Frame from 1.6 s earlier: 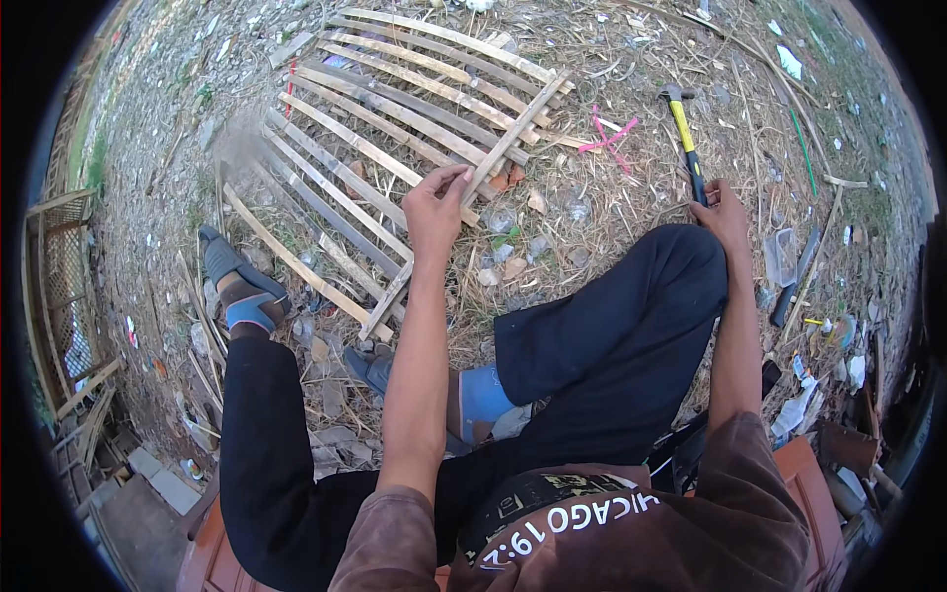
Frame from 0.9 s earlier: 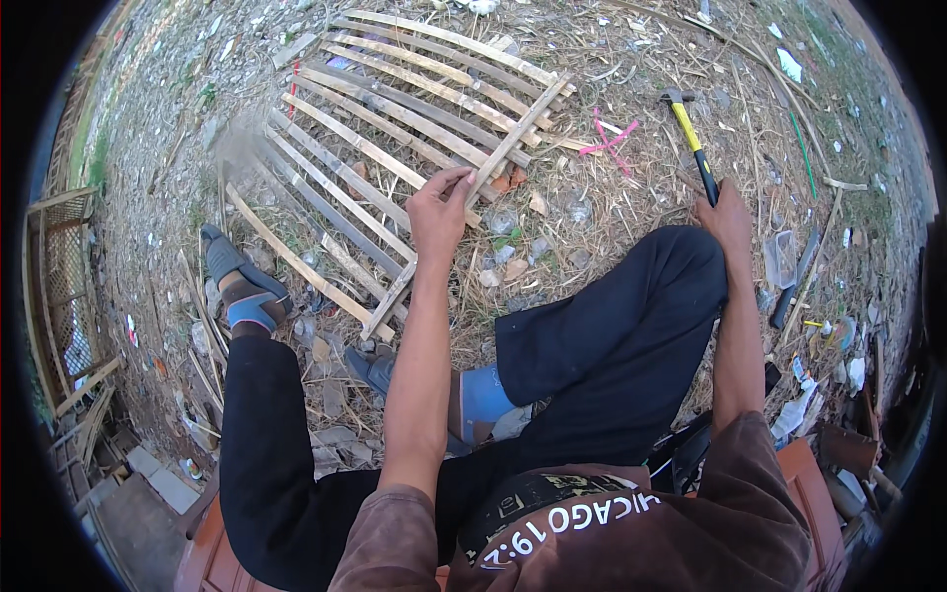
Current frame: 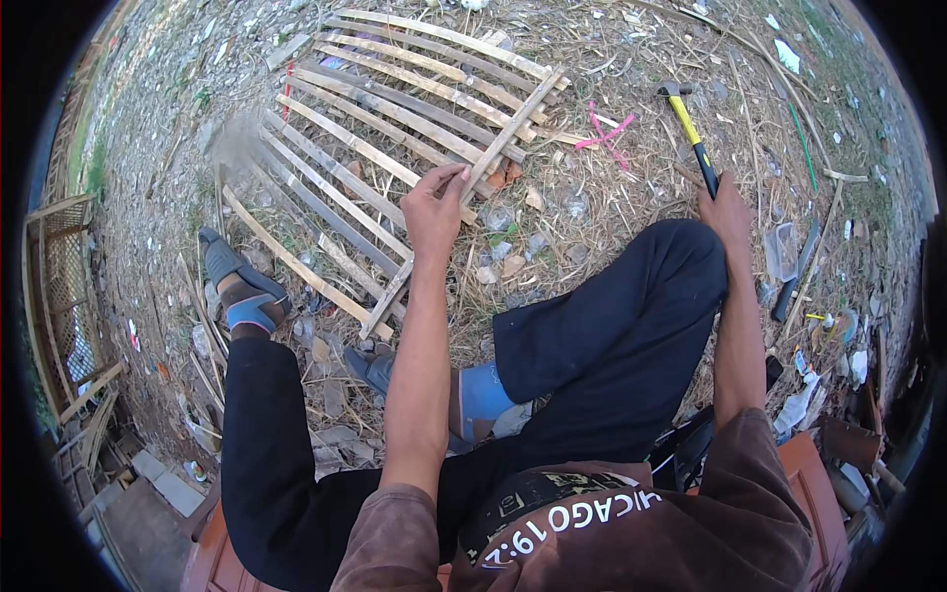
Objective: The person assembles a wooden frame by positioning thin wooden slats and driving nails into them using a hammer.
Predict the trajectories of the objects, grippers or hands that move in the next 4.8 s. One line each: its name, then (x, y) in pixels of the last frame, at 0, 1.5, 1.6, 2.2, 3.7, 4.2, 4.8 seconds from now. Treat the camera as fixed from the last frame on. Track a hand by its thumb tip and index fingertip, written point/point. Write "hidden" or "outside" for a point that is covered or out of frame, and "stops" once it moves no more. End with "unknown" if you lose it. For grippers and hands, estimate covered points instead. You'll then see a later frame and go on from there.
yellow and black claw hammer: (695, 141) (525, 215) (525, 216) (529, 202) (538, 206) (525, 214) (526, 184)
left hand: (463, 173)/(461, 166) (475, 177)/(435, 142) (475, 177)/(435, 141) (474, 177)/(429, 141) (475, 176)/(424, 141) (465, 213)/(444, 192) (458, 215)/(449, 205)
right hand: (704, 192)/(719, 186) (552, 268)/(561, 257) (550, 268)/(560, 258) (545, 267)/(561, 262) (553, 267)/(568, 270) (548, 261)/(563, 266) (551, 248)/(570, 253)

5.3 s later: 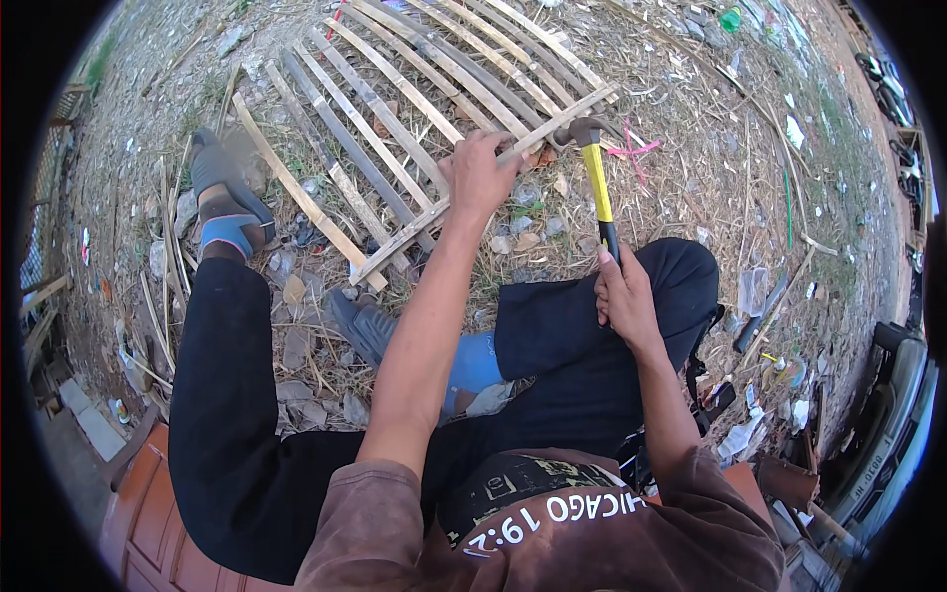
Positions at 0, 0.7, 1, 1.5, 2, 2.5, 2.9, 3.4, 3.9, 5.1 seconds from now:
yellow and black claw hammer: (602, 204) (588, 196) (580, 196) (579, 197) (578, 198) (562, 198) (565, 191) (572, 174) (576, 181) (617, 177)
left hand: (522, 157)/(508, 140) (517, 154)/(505, 144) (515, 158)/(503, 146) (516, 155)/(510, 147) (506, 163)/(495, 146) (474, 175)/(461, 175) stops
right hand: (600, 250)/(597, 268) (589, 242)/(588, 260) (586, 245)/(586, 263) (585, 244)/(586, 263) (583, 243)/(584, 261) (581, 246)/(593, 248) (579, 240)/(593, 243) (588, 233)/(599, 241) (586, 239)/(598, 249) (583, 236)/(595, 249)

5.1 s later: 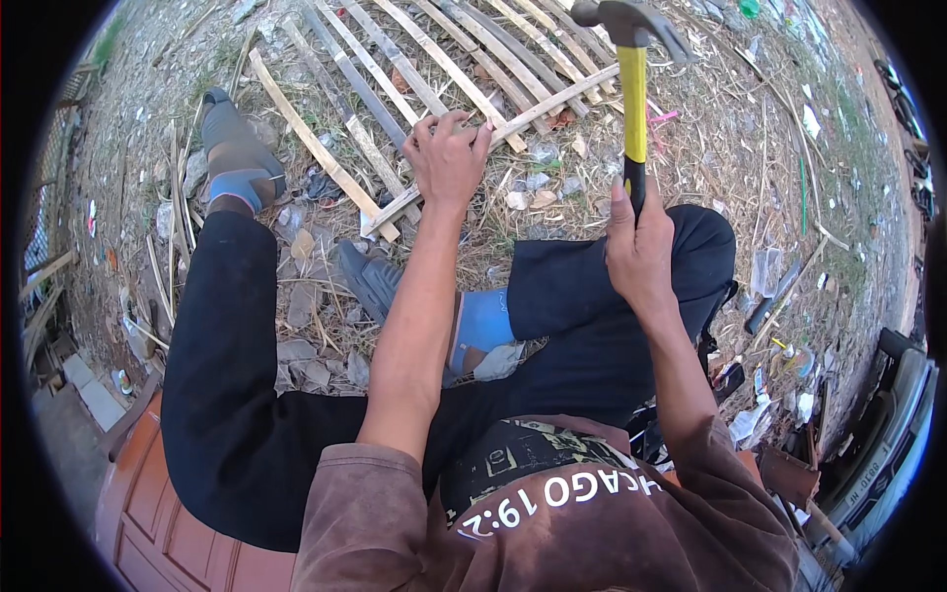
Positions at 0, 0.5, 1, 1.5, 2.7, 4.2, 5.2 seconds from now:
yellow and black claw hammer: (635, 133) (578, 122) (682, 168) (668, 157) (661, 157) (658, 156) (651, 154)
slatted wooden frame: (444, 71) (447, 71) (462, 46) outside outside (473, 63) (463, 60)
left hand: (486, 132)/(477, 133) (482, 136)/(470, 140) (472, 109)/(451, 103) outside (357, 80)/(342, 84) (490, 149)/(476, 141) (521, 109)/(511, 88)
right hand: (600, 189)/(611, 205) (586, 175)/(599, 193) (660, 183)/(644, 198) (647, 175)/(633, 192) (645, 176)/(630, 196) (641, 172)/(629, 194) (636, 169)/(624, 191)

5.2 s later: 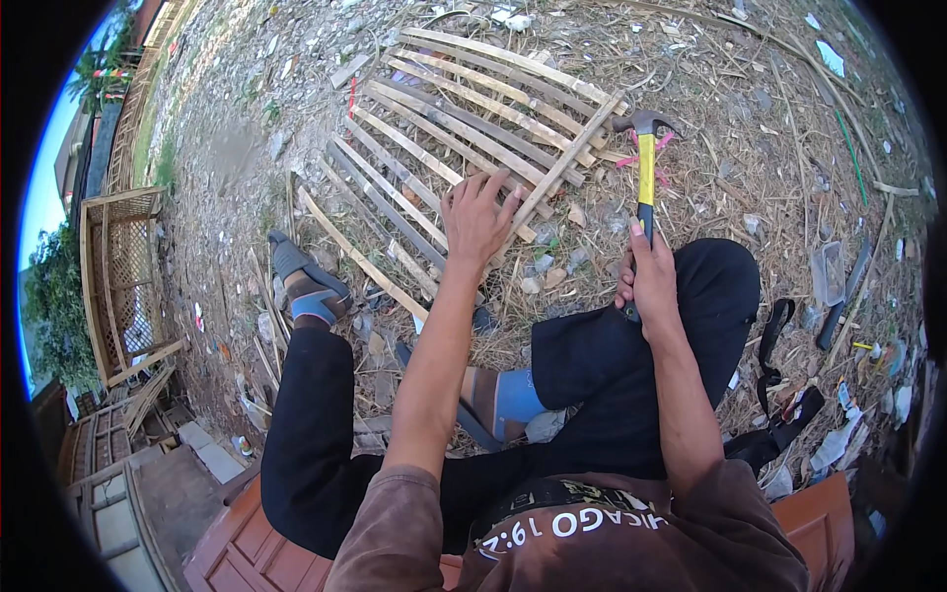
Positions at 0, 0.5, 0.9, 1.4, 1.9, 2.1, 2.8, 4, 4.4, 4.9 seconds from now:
yellow and black claw hammer: (647, 200) (649, 199) (651, 195) (668, 193) (667, 181) (662, 182) (652, 173) (640, 173) (642, 173) (645, 185)
slatted wooden frame: (451, 166) (455, 164) (452, 165) (452, 168) (456, 164) (464, 158) (443, 169) (430, 114) (416, 95) (452, 142)
left hand: (518, 192)/(505, 174) (517, 187)/(505, 170) (461, 192)/(434, 174) (381, 243)/(358, 257) (397, 253)/(370, 244) (397, 245)/(372, 238) (519, 258)/(490, 235) (418, 204)/(395, 182) (392, 183)/(371, 166) (473, 234)/(454, 208)
right hand: (633, 224)/(629, 248) (635, 223)/(630, 247) (637, 222)/(633, 247) (645, 223)/(649, 237) (640, 219)/(642, 228) (639, 222)/(640, 229) (631, 225)/(658, 195) (587, 230)/(609, 204) (584, 230)/(598, 210) (840, 312)/(849, 313)

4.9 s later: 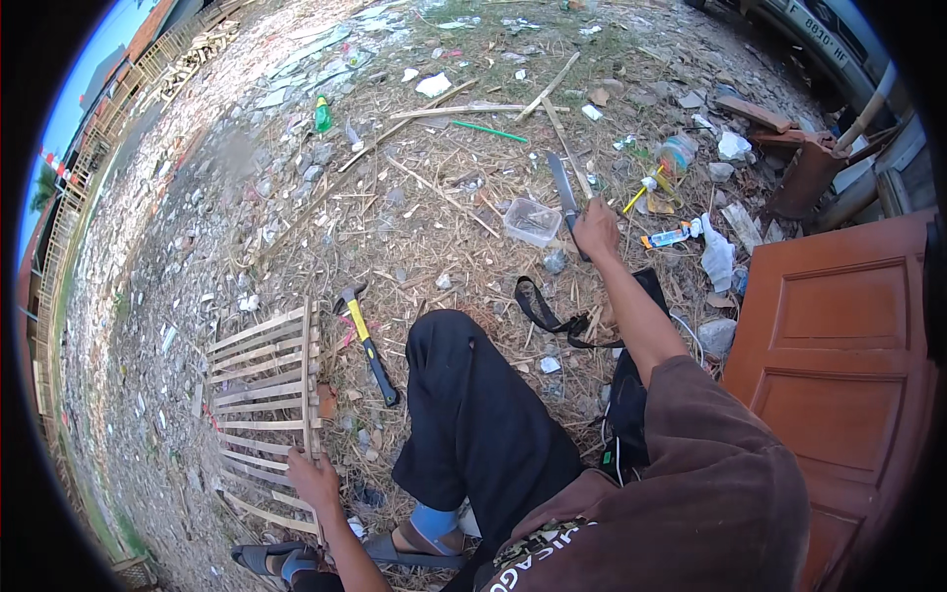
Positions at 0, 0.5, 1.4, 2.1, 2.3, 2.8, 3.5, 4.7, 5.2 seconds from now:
slatted wooden frame: (266, 414) (266, 409) (258, 444) (258, 444) (258, 444) (258, 444) (258, 444) (270, 434) (249, 445)
long thin wooden slat: (580, 175) (584, 172) (173, 461) (238, 519) (246, 518) (241, 536) (253, 531) outside (195, 589)
left hand: (322, 456)/(299, 450) (326, 437)/(302, 432) (140, 465)/(145, 442) (194, 527)/(196, 517) (202, 529)/(206, 521) (203, 529)/(206, 526) (203, 528)/(207, 522) outside (178, 588)/(180, 584)
right hand: (580, 219)/(589, 207) (595, 207)/(607, 207) (302, 494)/(288, 473) (366, 478)/(357, 463) (374, 471)/(366, 460) (378, 489)/(371, 480) (378, 498)/(379, 486) (353, 432)/(326, 431) (316, 454)/(289, 447)

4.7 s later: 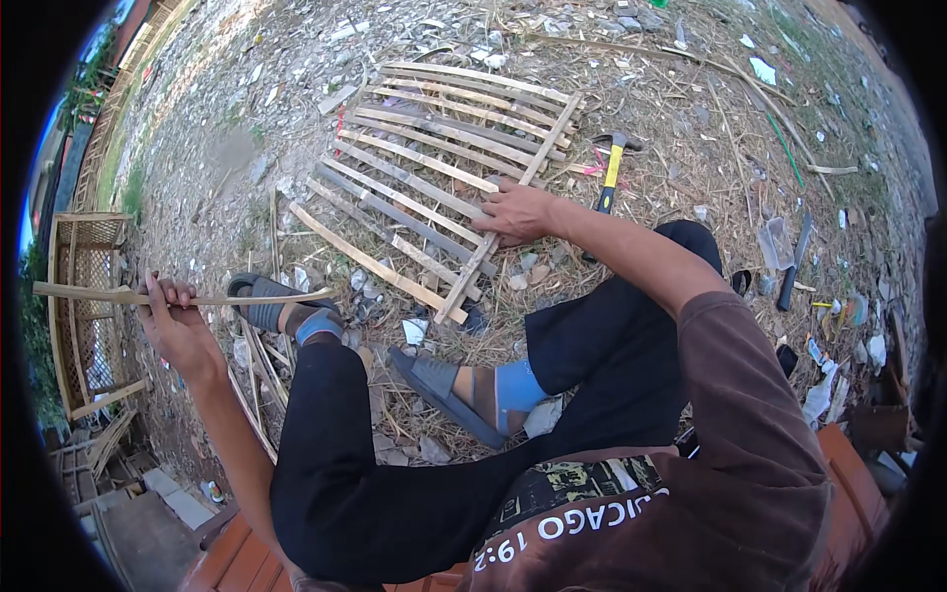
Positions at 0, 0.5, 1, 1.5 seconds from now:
slatted wooden frame: (436, 178) (426, 170) (371, 108) outside
right hand: (505, 245)/(482, 223) (473, 236)/(454, 207) (395, 154)/(406, 115) (512, 27)/outside

